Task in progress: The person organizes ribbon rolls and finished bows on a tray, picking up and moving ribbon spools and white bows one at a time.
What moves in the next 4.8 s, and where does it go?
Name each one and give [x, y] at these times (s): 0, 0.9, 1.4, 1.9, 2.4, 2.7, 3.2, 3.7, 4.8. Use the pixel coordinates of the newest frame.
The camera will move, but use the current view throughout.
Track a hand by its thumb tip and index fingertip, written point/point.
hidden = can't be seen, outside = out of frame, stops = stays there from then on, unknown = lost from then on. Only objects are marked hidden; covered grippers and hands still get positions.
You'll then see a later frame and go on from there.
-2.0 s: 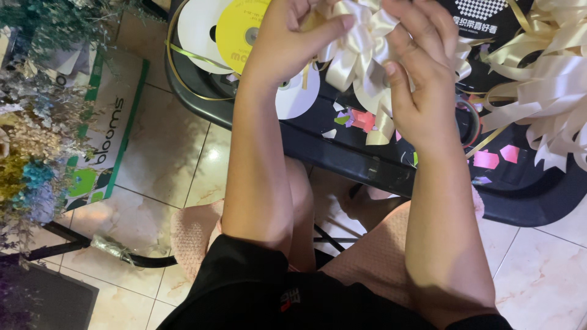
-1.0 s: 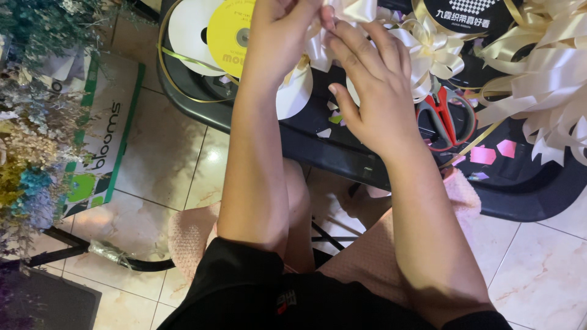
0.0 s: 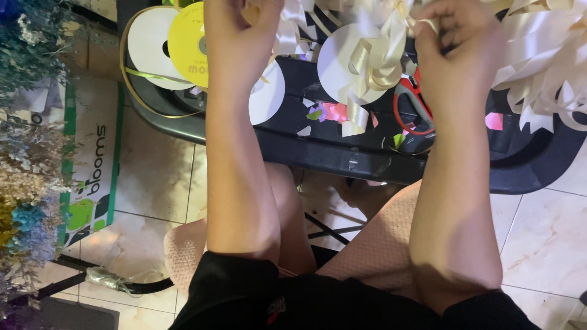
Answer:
bunch of cream ribbon bows: [289, 18] [313, 55] [202, 46] [64, 58] [135, 6] outside [353, 6] [350, 19] [349, 60]
green ribbon strip: hidden hidden hidden outside outside [353, 33] [370, 61] [378, 67] [392, 109]
left hand: outside [316, 36]/[320, 7] [197, 20]/outside [31, 28]/outside outside outside [346, 19]/outside [338, 33]/outside [313, 69]/[367, 4]
right hand: [426, 30]/[419, 23] [338, 53]/[318, 46] [215, 62]/[219, 39] [190, 9]/outside outside [354, 31]/[381, 10] [369, 30]/[357, 35] [386, 32]/[387, 10] [373, 82]/[350, 59]

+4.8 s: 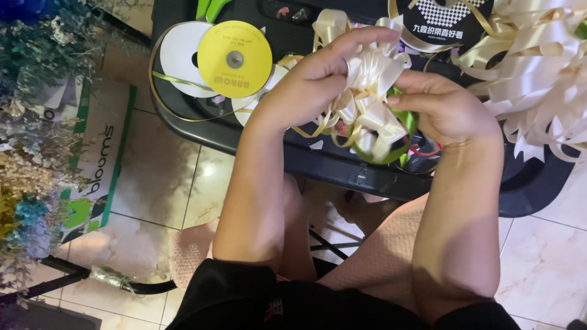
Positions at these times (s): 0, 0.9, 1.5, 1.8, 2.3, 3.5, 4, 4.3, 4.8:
bunch of cream ribbon bows: [369, 82] [377, 70] [374, 69] [370, 70] [362, 67] [333, 72] [342, 65] [346, 69] [330, 63]
green ribbon strip: [404, 128] [408, 138] [413, 108] [403, 73] [389, 75] [369, 78] [386, 60] [376, 56] [338, 51]
left hand: [336, 88]/[393, 37] [352, 74]/[413, 29] [345, 74]/[391, 17] [338, 71]/[380, 19] [339, 64]/[343, 16] [307, 9]/[283, 1] [288, 4]/outside [301, 2]/[304, 24] [245, 52]/[246, 31]
right hand: [388, 104]/[368, 82] [393, 76]/[384, 63] [393, 69]/[387, 63] [384, 72]/[380, 69] [376, 79]/[375, 77] [356, 75]/[358, 78] [392, 56]/[395, 62] [380, 58]/[384, 58] [385, 61]/[391, 56]

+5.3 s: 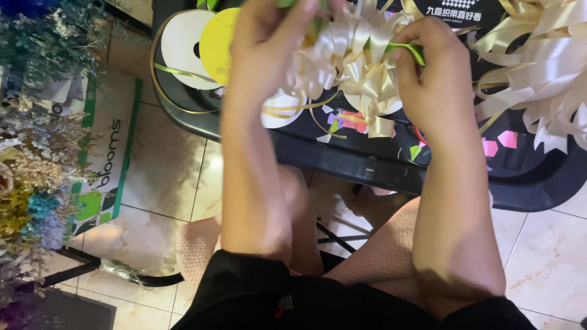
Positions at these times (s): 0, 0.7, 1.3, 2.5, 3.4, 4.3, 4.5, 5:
bunch of cream ribbon bows: [344, 57] [359, 79] [370, 80] [364, 86] [352, 73] [356, 84] [360, 90] [363, 96]
green ribbon strip: [369, 44] [394, 49] [387, 45] [378, 52] [352, 50] [361, 54] [364, 56] [368, 46]
left hand: [310, 3]/[321, 3] [365, 33]/outside [359, 49]/[374, 44] [384, 41]/[397, 17] [318, 51]/[313, 55] [339, 17]/[369, 23] [355, 43]/[374, 21] [360, 58]/[366, 12]
right hand: [405, 55]/[398, 44] [385, 52]/[377, 45] [392, 38]/[416, 29] [386, 48]/[383, 49] [386, 51]/[389, 48] [387, 52]/[399, 56] [377, 56]/[397, 64] [387, 40]/[370, 31]

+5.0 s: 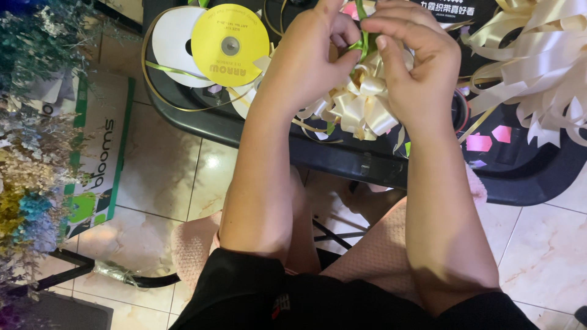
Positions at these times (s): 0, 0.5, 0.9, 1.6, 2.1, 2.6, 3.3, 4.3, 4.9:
bunch of cream ribbon bows: [358, 92] [354, 92] [348, 94] [361, 86] [361, 87] [358, 92] [353, 101] [355, 101] [370, 92]
green ribbon strip: [362, 41] [363, 37] [366, 45] [379, 26] [375, 42] [376, 47] [380, 41] [364, 61] [382, 39]
left hand: [354, 54]/[360, 7] [359, 42]/[355, 33] [355, 44]/[364, 26] [357, 33]/[361, 32] [348, 32]/[349, 38] [346, 49]/[351, 48] [347, 55]/[354, 56] [357, 52]/[364, 49] [374, 55]/[373, 39]
right hand: [382, 35]/[365, 26] [373, 42]/[376, 31] [362, 53]/[365, 38] [391, 31]/[388, 10] [397, 24]/[399, 32] [365, 52]/[370, 38] [381, 45]/[375, 40] [371, 59]/[368, 57] [391, 46]/[387, 37]

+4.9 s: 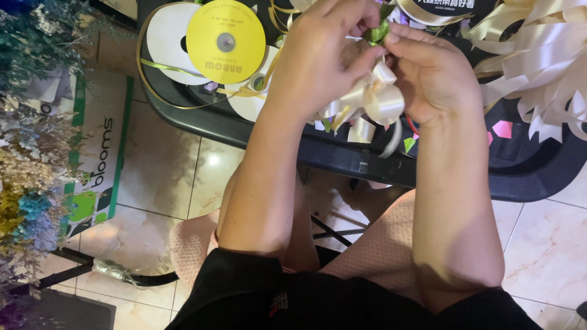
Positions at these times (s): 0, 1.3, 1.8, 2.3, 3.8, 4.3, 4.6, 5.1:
bunch of cream ribbon bows: [367, 87] [363, 82] [367, 77] [376, 76] hidden hidden outside outside
green ribbon strip: [378, 32] [366, 45] [372, 45] [381, 43] hidden hidden hidden hidden
left hand: [370, 49]/[368, 32] [358, 57]/[359, 38] [354, 52]/[339, 60] [359, 49]/[341, 59] outside outside outside [323, 24]/[325, 19]
right hand: [388, 40]/[384, 31] [377, 42]/[379, 46] [401, 26]/[426, 21] [417, 21]/[447, 18] unknown

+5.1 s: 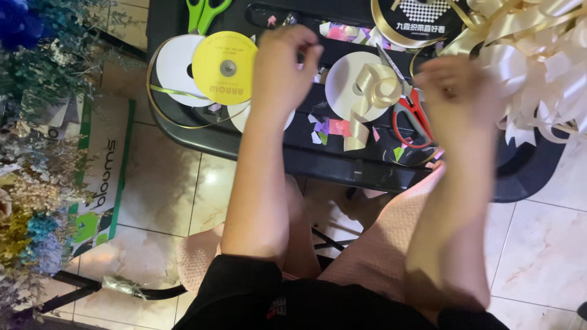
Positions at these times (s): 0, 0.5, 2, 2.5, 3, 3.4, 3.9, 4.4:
curled cream ribbon scrap: [374, 92] [384, 80] hidden hidden hidden hidden hidden hidden
gold ribbon spool with black label: [417, 7] [417, 7] [417, 7] [417, 7] [417, 7] outside [403, 40] [356, 128]
left hand: [316, 48]/[317, 44] [359, 71]/[351, 58] unknown
right hand: [424, 76]/[424, 70] [398, 67]/[405, 62] [371, 74]/[371, 61] [374, 76]/[373, 64] [405, 63]/[422, 35] [417, 75]/[431, 34] [382, 75]/[411, 16] [351, 100]/[370, 64]

